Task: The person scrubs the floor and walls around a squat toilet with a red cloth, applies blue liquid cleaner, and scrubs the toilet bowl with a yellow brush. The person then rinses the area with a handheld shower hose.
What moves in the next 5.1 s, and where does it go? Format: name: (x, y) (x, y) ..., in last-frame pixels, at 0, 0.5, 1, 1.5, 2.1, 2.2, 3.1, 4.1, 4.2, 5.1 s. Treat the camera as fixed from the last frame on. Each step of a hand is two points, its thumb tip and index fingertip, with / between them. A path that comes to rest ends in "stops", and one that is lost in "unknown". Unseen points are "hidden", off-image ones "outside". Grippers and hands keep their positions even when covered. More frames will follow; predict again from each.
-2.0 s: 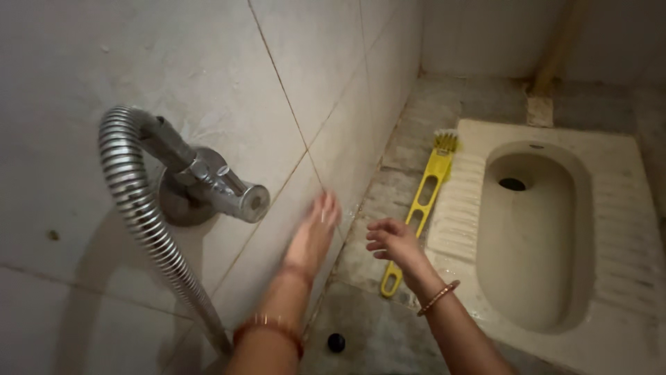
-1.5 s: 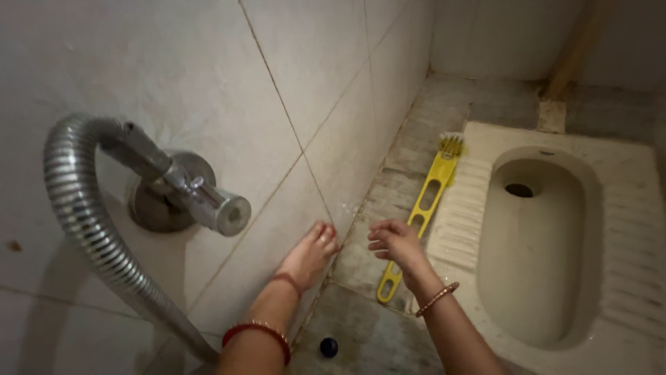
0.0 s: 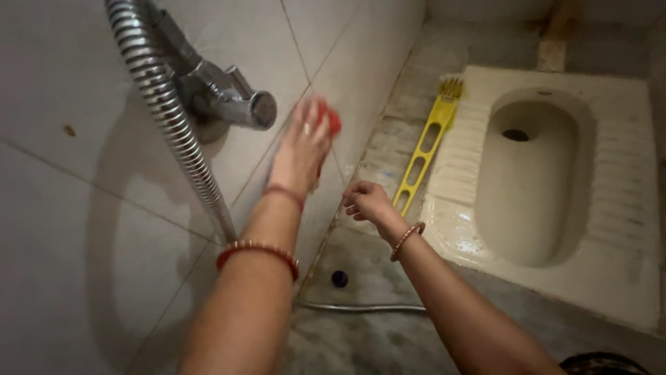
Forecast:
red cloth: (326, 123) (312, 230) (299, 246) (319, 156) (350, 91) (345, 160) (349, 181) (342, 205) (351, 191) (340, 159)
left hand: (314, 165)/(326, 126) (296, 263)/(310, 232) (274, 285)/(297, 248) (306, 188)/(319, 146) (341, 131)/(348, 92) (338, 187)/(353, 156) (343, 194)/(353, 167) (341, 208)/(340, 202) (341, 197)/(340, 184) (325, 154)/(334, 146)
right hand: (349, 195)/(346, 197) (337, 208)/(336, 212) (328, 203)/(325, 205) (341, 196)/(340, 201) (371, 187)/(367, 191) (374, 186)/(373, 191) (394, 199)/(397, 200) (376, 187)/(377, 192) (367, 175)/(371, 179) (311, 131)/(331, 114)

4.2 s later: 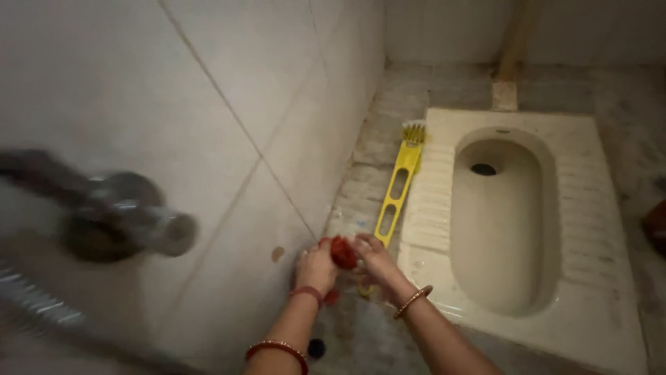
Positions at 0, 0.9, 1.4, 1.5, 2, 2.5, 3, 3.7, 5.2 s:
red cloth: (340, 255) (323, 235) (328, 175) (328, 182) (325, 155) (334, 93) (327, 215) (314, 151) (339, 217)
left hand: (331, 261)/(328, 246) (306, 248)/(315, 236) (306, 203)/(308, 185) (304, 205)/(306, 185) (292, 174)/(295, 152) (296, 159)/(300, 124) (301, 190)/(300, 173) (293, 223)/(314, 223) (307, 168)/(310, 158)
right hand: (354, 241)/(359, 241) (291, 212)/(309, 190) (328, 158)/(335, 155) (319, 172)/(323, 172) (322, 146)/(332, 139) (323, 101)/(336, 91) (329, 189)/(321, 190) (299, 166)/(319, 151) (342, 201)/(342, 210)

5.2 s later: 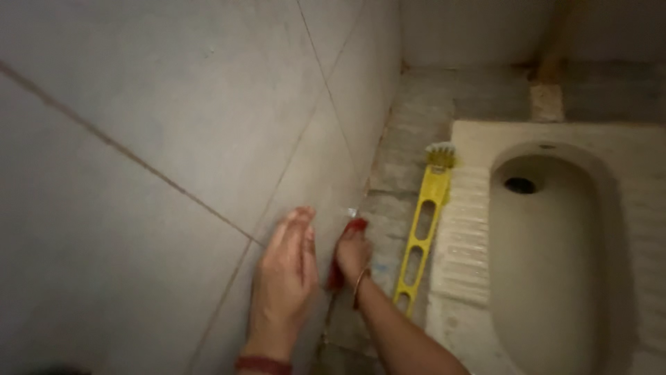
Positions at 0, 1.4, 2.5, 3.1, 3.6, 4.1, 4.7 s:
red cloth: (348, 246) (366, 289) (342, 321) (350, 318) (332, 306) stops
yellow toilet brush: (421, 237) (427, 249) (427, 282) (461, 287) (520, 331) (538, 339) (516, 277)
left hand: (307, 228)/(310, 210) (382, 306)/(365, 284) (348, 291)/(347, 285) (354, 293)/(352, 290) (391, 295)/(397, 282) (395, 281)/(401, 264) (420, 261)/(423, 238)
right hand: (351, 227)/(351, 235) (414, 299)/(418, 271) (464, 300)/(471, 286) (491, 313)/(497, 305) (560, 346)/(563, 343) (552, 342)/(530, 316) (551, 277)/(554, 298)

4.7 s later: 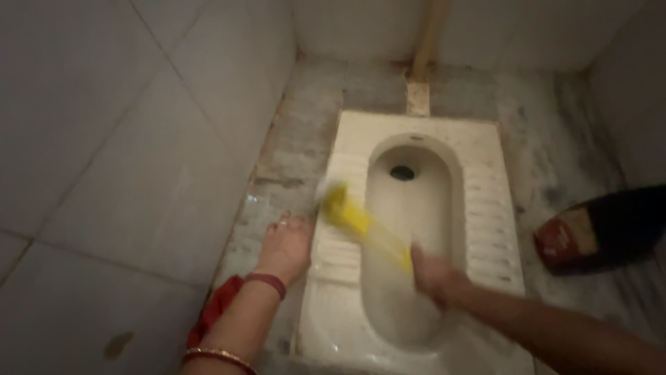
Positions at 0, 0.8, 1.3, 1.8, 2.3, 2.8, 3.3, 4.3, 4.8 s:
yellow toilet brush: (395, 250) (392, 214) (387, 239) (405, 234) (376, 172) (365, 163) (366, 174) (464, 201) (406, 191)
left hand: (300, 242)/(305, 219) (288, 238)/(297, 216) (292, 240)/(294, 219) (297, 221)/(304, 202) (319, 217)/(325, 203) (370, 227)/(369, 224) (365, 213)/(368, 219) (453, 203)/(456, 208) (400, 205)/(407, 212)
right hand: (421, 247)/(426, 266) (410, 222)/(415, 220) (415, 252)/(414, 239) (430, 244)/(433, 238) (397, 206)/(397, 193) (379, 189)/(380, 186) (373, 208)/(377, 192) (464, 168)/(484, 151) (396, 162)/(406, 134)

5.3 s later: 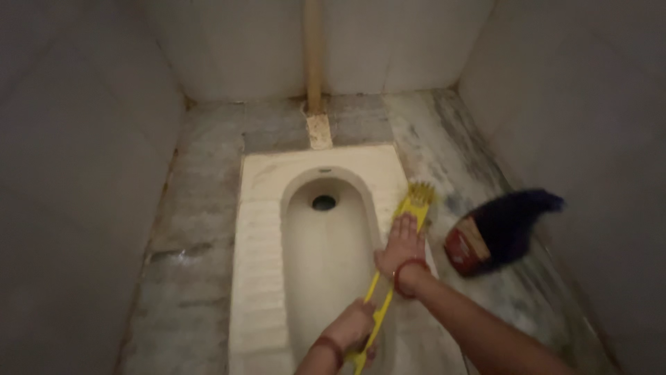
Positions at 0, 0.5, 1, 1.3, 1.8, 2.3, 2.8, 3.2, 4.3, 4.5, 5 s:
yellow toilet brush: (386, 281) outside outside outside (408, 370) (381, 347) (423, 369) (358, 280) (341, 274) (378, 337) (313, 234)
left hand: (371, 310)/(377, 314) outside outside outside outside (267, 348)/(261, 336) (263, 355)/(263, 342) (268, 342)/(270, 330) (277, 310)/(281, 300) (279, 306)/(279, 297) (298, 256)/(306, 271)
right hand: (378, 251)/(402, 217) (342, 365)/(374, 337) outside outside outside (398, 357)/(402, 345) outside/(404, 362) (387, 332)/(360, 310) (332, 280)/(339, 290) (363, 329)/(394, 362) (301, 230)/(304, 232)

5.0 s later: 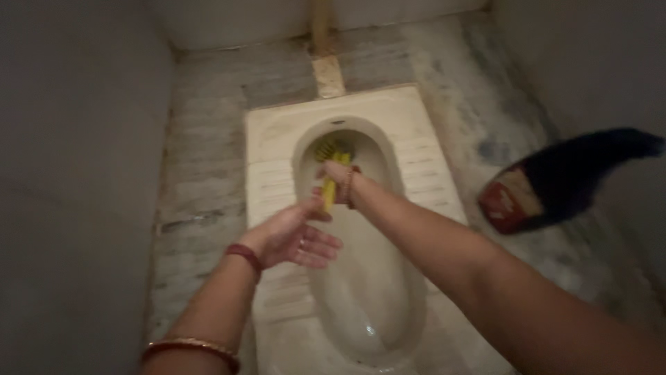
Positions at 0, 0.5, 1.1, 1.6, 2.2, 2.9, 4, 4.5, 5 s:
yellow toilet brush: (332, 179) (339, 196) (364, 149) (360, 159) (358, 158) (357, 140) (367, 185) (347, 269) (272, 196)
left hand: (321, 202)/(329, 219) (322, 280)/(326, 277) (309, 240)/(312, 227) (292, 241)/(297, 232) (290, 244)/(294, 236) (295, 246)/(299, 237) (281, 244)/(287, 236) (269, 251)/(272, 244) (219, 264)/(222, 257)
right hand: (319, 175)/(322, 177) (342, 223)/(344, 225) (390, 123)/(379, 124) (357, 152)/(353, 159) (374, 170)/(376, 164) (373, 136)/(373, 131) (393, 230)/(394, 226) (396, 287)/(393, 282) (264, 258)/(267, 251)

